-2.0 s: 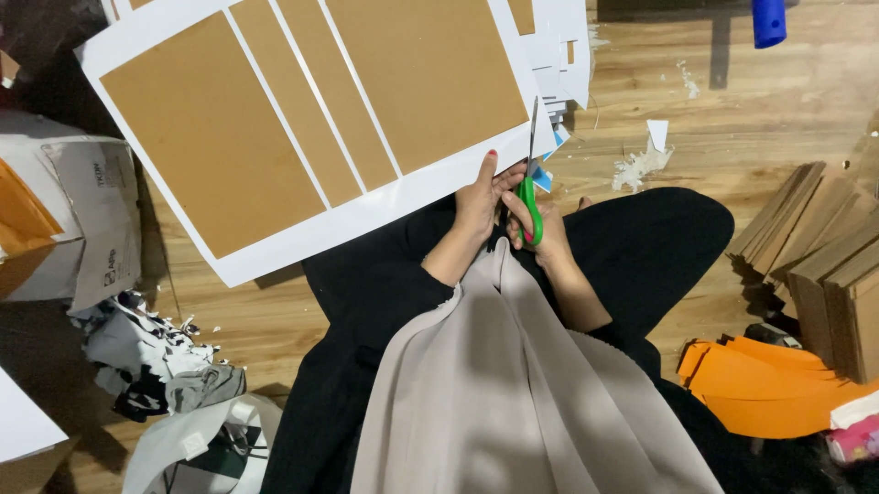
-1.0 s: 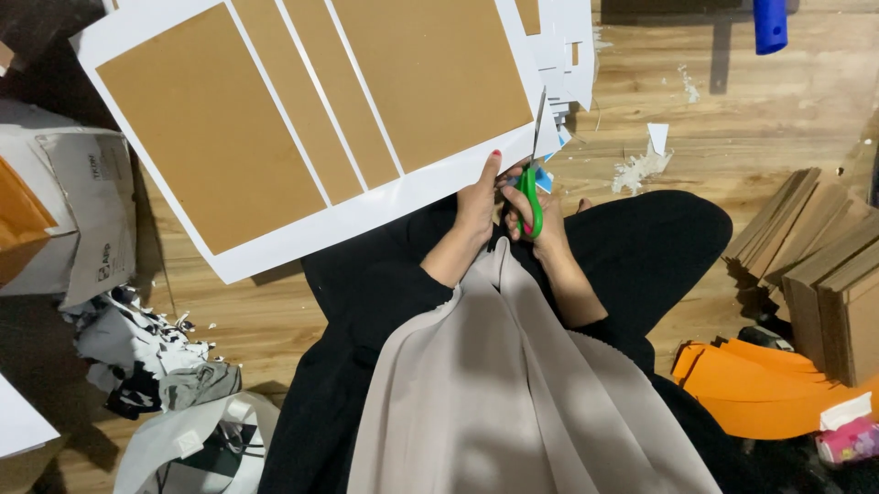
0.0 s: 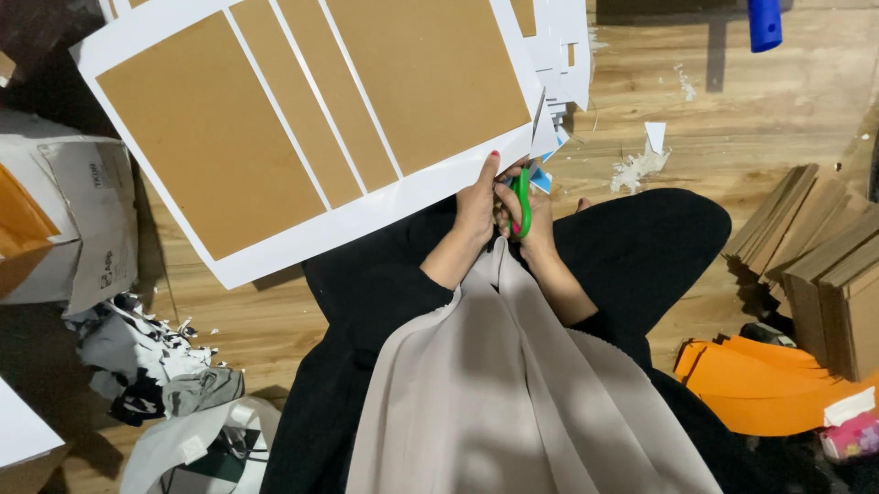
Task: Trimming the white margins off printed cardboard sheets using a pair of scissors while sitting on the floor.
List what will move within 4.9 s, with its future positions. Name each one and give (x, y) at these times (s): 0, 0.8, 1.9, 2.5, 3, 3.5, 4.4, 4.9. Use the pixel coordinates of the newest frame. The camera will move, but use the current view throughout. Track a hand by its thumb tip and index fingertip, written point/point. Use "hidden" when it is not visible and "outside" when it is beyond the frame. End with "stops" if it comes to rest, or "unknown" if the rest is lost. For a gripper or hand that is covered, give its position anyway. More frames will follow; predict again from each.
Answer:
green-handled scissors: (523, 185) (524, 176) (607, 161) (539, 150) (542, 173) (522, 193) (516, 191) (515, 189)
white sheet with brown cardboard panels: (317, 95) (331, 88) (363, 96) (308, 31) (302, 38) (304, 56) stops
left hand: (488, 144)/(509, 159) (434, 177)/(437, 176) (434, 211)/(432, 208) (335, 171)/(322, 166) (489, 135)/(508, 155) (492, 129)/(497, 141) (491, 134)/(496, 147) (448, 154)/(468, 157)
right hand: (499, 179)/(507, 211) (498, 176)/(499, 205) (585, 157)/(577, 163) (497, 159)/(505, 167) (512, 181)/(507, 200) (501, 209)/(508, 233) (494, 201)/(505, 232) (495, 200)/(506, 230)

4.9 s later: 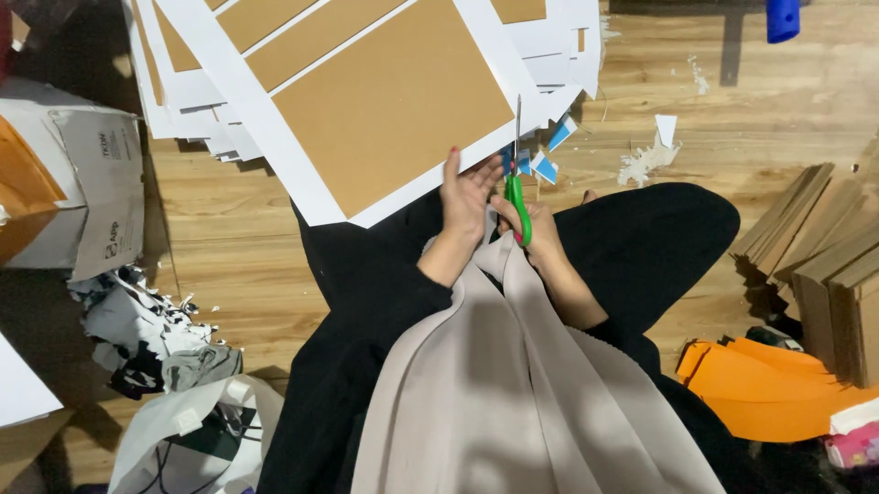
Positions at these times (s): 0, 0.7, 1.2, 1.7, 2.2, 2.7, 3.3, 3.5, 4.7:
green-handled scissors: (515, 185) (515, 176) (515, 177) (515, 176) (528, 168) (532, 167) (535, 166) (534, 164) (587, 130)
white sheet with brown cardboard panels: (304, 44) (304, 43) (305, 46) (307, 44) (339, 24) (338, 33) (348, 39) (351, 43) (404, 79)
left hand: (449, 147)/(470, 151) (407, 178)/(410, 174) (407, 178)/(410, 173) (408, 178)/(412, 174) (435, 178)/(445, 185) (440, 178)/(461, 187) (448, 184)/(471, 193) (449, 186)/(474, 194) (334, 245)/(340, 264)
right hand: (494, 195)/(506, 226) (493, 183)/(503, 214) (492, 182)/(503, 216) (492, 181)/(502, 216) (506, 172)/(507, 204) (514, 170)/(510, 201) (515, 167)/(512, 195) (513, 166)/(509, 191) (572, 127)/(542, 137)

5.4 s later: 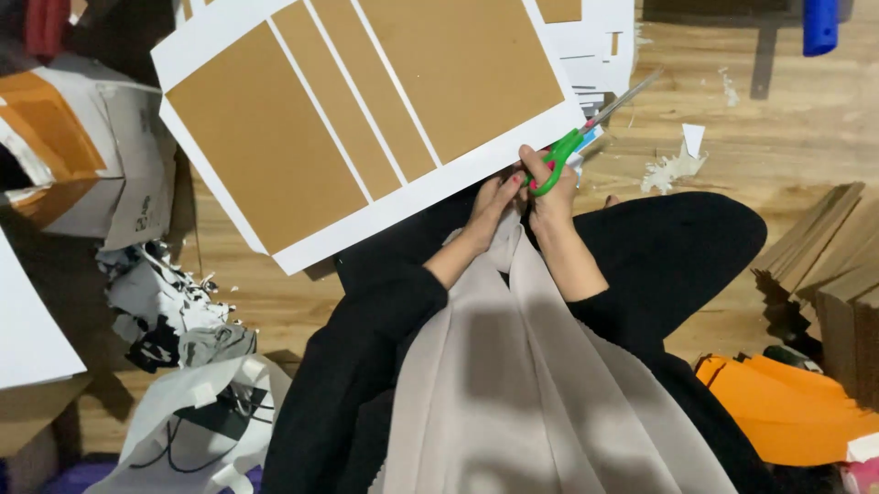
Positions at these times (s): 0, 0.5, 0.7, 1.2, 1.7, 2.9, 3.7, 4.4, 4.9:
green-handled scissors: (570, 143) (552, 175) (541, 196) (539, 189) (539, 188) (540, 183) (542, 179) (538, 178) (531, 174)
white sheet with brown cardboard panels: (354, 88) (325, 91) (325, 81) (331, 85) (330, 86) (332, 88) stops
left hand: (519, 178)/(517, 176) (491, 118)/(494, 121) (492, 119)/(500, 117) (495, 134)/(508, 126) (494, 134)/(508, 126) (495, 136)/(522, 139) (495, 142)/(527, 152) (502, 140)/(528, 149) (494, 144)/(519, 157)
right hand: (524, 148)/(531, 161) (529, 181)/(522, 207) (521, 210)/(519, 237) (520, 201)/(525, 231) (521, 198)/(530, 232) (522, 188)/(531, 223) (522, 179)/(531, 215) (513, 179)/(525, 214) (507, 173)/(508, 206)

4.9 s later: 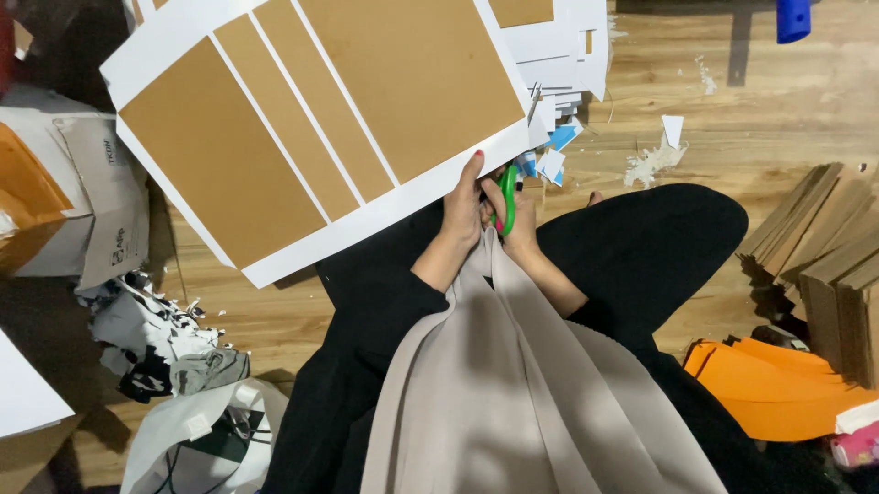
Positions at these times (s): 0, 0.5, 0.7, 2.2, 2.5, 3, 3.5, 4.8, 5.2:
green-handled scissors: (510, 178) (505, 175) (507, 174) (557, 138) (538, 188) (516, 219) (518, 205) stops
white sheet with brown cardboard panels: (306, 108) (307, 110) (315, 113) (352, 54) (348, 55) (331, 48) (330, 59) stops
left hand: (471, 151)/(497, 162) (438, 167)/(444, 174) (445, 172)/(453, 178) (492, 201)/(499, 202) (495, 156)/(482, 148) (483, 152)/(473, 146) (492, 149)/(481, 145) (493, 150)/(494, 149) (493, 148)/(496, 150)
right hand: (486, 178)/(489, 211) (484, 175)/(489, 210) (487, 178)/(487, 208) (523, 148)/(532, 150) (521, 195)/(513, 222) (495, 236)/(500, 259) (496, 219)/(502, 246) (498, 208)/(507, 241) (495, 207)/(505, 241)

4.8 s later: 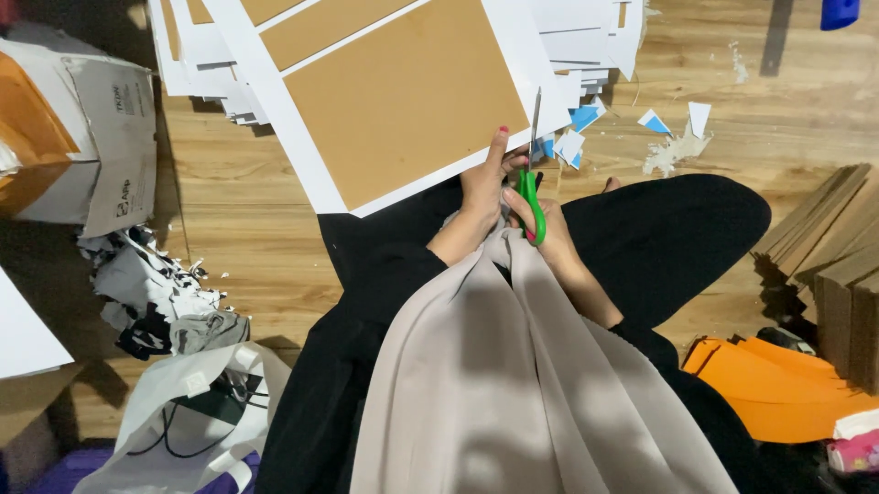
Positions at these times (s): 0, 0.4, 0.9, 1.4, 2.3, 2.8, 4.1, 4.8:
green-handled scissors: (529, 184) (529, 184) (524, 177) (525, 171) (537, 166) (551, 167) (563, 158) (629, 95)
white sheet with brown cardboard panels: (341, 19) (340, 18) (339, 13) (337, 7) (333, 3) (355, 16) (361, 28) (400, 46)
left hand: (502, 128)/(503, 128) (502, 126)/(506, 130) (472, 152)/(489, 151) (276, 115)/(279, 120) (318, 124)/(311, 126) (333, 147)/(327, 146) (338, 161)/(329, 160) (318, 89)/(285, 56)
right hand: (503, 190)/(510, 226) (501, 189)/(508, 226) (505, 183)/(507, 222) (503, 175)/(507, 212) (519, 168)/(514, 204) (522, 160)/(517, 194) (536, 155)/(525, 188) (620, 118)/(634, 118)

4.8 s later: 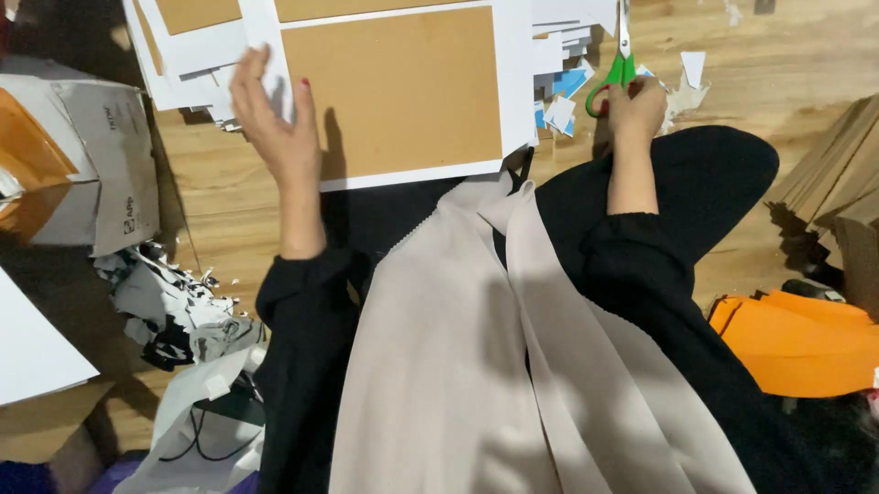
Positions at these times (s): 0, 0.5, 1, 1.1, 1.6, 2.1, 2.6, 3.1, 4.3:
green-handled scissors: (622, 65) (642, 89) stops
white sheet with brown cardboard panels: (385, 34) outside outside outside outside outside outside outside outside
left hand: (308, 85)/(273, 54) (459, 168)/(468, 182) (442, 156)/(459, 183) (443, 155)/(458, 183) (443, 154)/(456, 188) (443, 154)/(453, 190) (452, 165)/(459, 201) (454, 171)/(461, 205) (480, 175)/(486, 206)
right hand: (617, 90)/(630, 89) (537, 134)/(523, 161) (506, 130)/(502, 150) (509, 129)/(505, 150) (508, 131)/(503, 153) (508, 133)/(503, 156) outside outside outside

